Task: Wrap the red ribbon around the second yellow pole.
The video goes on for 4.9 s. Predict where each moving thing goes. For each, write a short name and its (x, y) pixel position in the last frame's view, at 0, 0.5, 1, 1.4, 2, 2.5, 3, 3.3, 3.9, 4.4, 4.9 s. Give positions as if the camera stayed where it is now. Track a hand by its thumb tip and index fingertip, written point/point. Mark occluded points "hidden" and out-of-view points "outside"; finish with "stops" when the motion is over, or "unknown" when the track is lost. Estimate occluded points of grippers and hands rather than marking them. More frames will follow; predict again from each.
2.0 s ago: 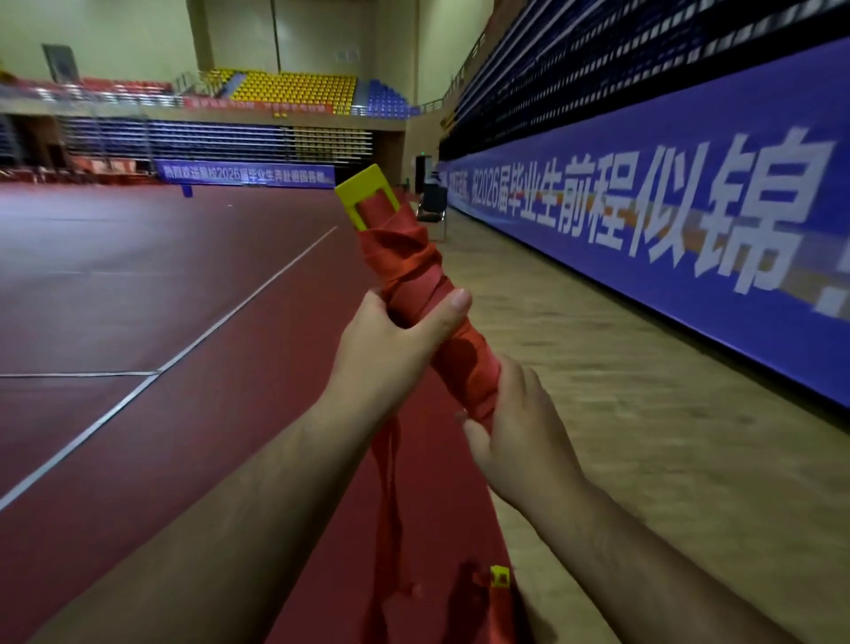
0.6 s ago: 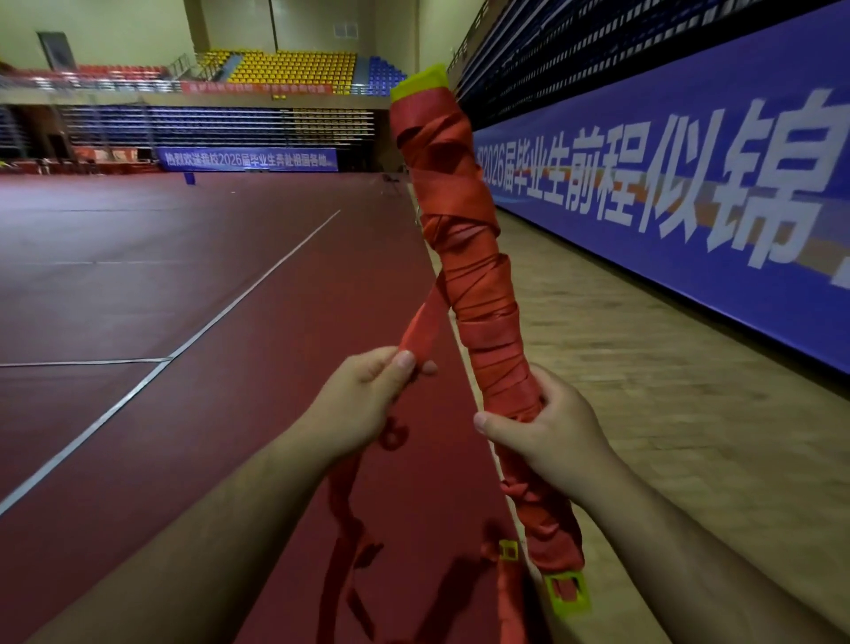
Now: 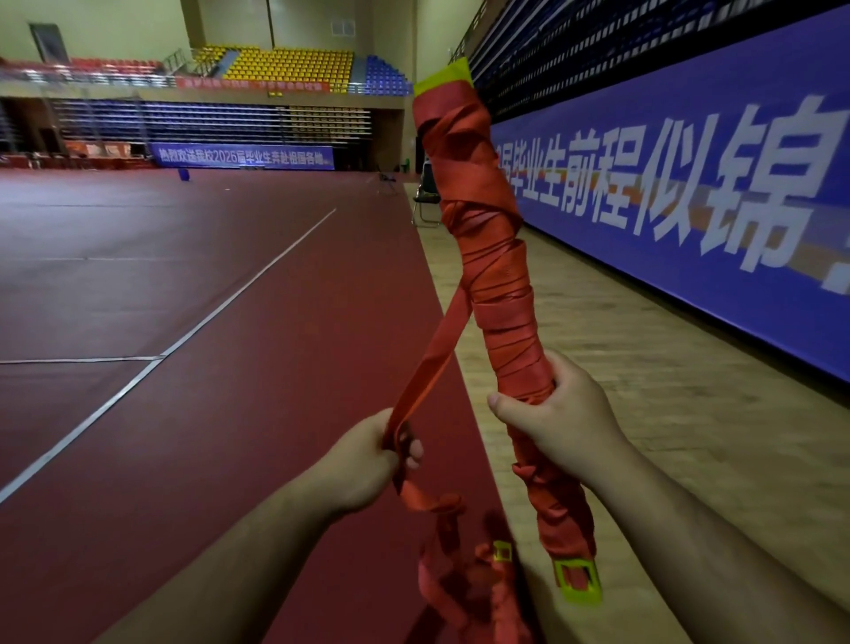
yellow pole wrapped in red ribbon: (507, 325) (508, 287) (515, 330) (536, 336) (465, 363) (414, 377) (394, 374) (405, 356) (394, 358) (379, 376) (390, 398)
left hand: (383, 461)/(408, 447) (365, 542)/(368, 471) (430, 291)/(496, 326) (469, 291)/(490, 317) (452, 303)/(459, 336) (427, 352)/(428, 391) (406, 349)/(404, 379) (388, 335)/(405, 375) (392, 344)/(399, 378) (396, 372)/(392, 398) (421, 395)/(424, 420)
right hand: (490, 396)/(510, 380) (498, 368)/(521, 352) (513, 397)/(522, 369) (529, 399)/(537, 374) (480, 446)/(491, 380) (456, 472)/(481, 417) (458, 476)/(469, 411) (463, 480)/(473, 454) (458, 505)/(460, 475) (460, 515)/(460, 484) (472, 479)/(481, 416)

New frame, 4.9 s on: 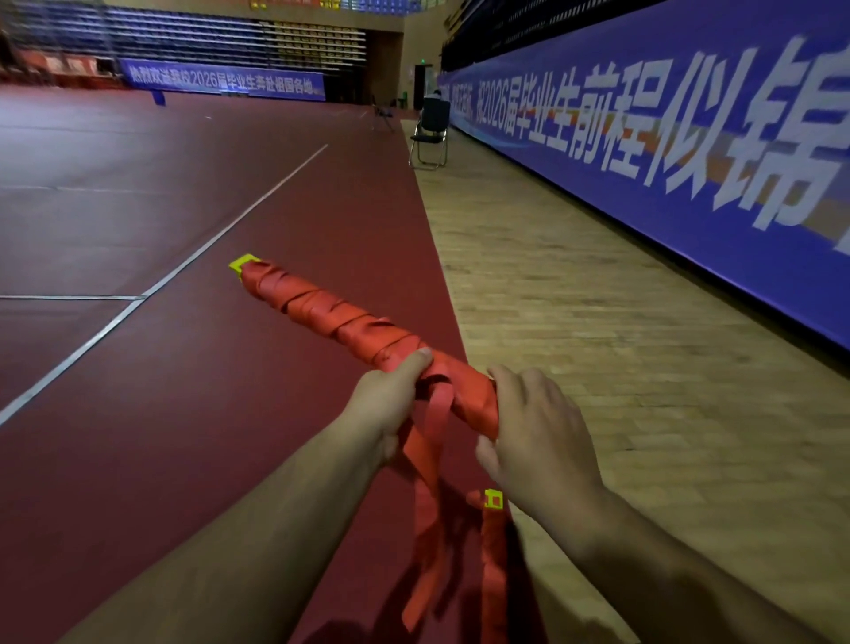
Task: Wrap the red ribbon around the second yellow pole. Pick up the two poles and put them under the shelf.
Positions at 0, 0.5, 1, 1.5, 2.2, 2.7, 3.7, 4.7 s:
yellow pole wrapped in red ribbon: (392, 351) (376, 287) (320, 307) (352, 296) (337, 273) (346, 273) (424, 466) (469, 471)
yellow pole wrapped in red ribbon: (494, 588) (494, 588) (494, 588) (494, 588) (494, 588) (494, 588) (494, 588) (541, 463)
left hand: (428, 348)/(430, 376) (398, 410)/(432, 382) (426, 352)/(411, 378) (452, 337)/(442, 369) (455, 360)/(446, 353) (439, 345)/(399, 356) (427, 543)/(421, 532) (488, 519)/(481, 526)
right hand: (482, 441)/(495, 374) (480, 437)/(486, 396) (463, 456)/(465, 400) (473, 457)/(485, 402) (450, 464)/(470, 395) (420, 479)/(441, 439) (493, 610)/(514, 629) (529, 545)/(540, 542)

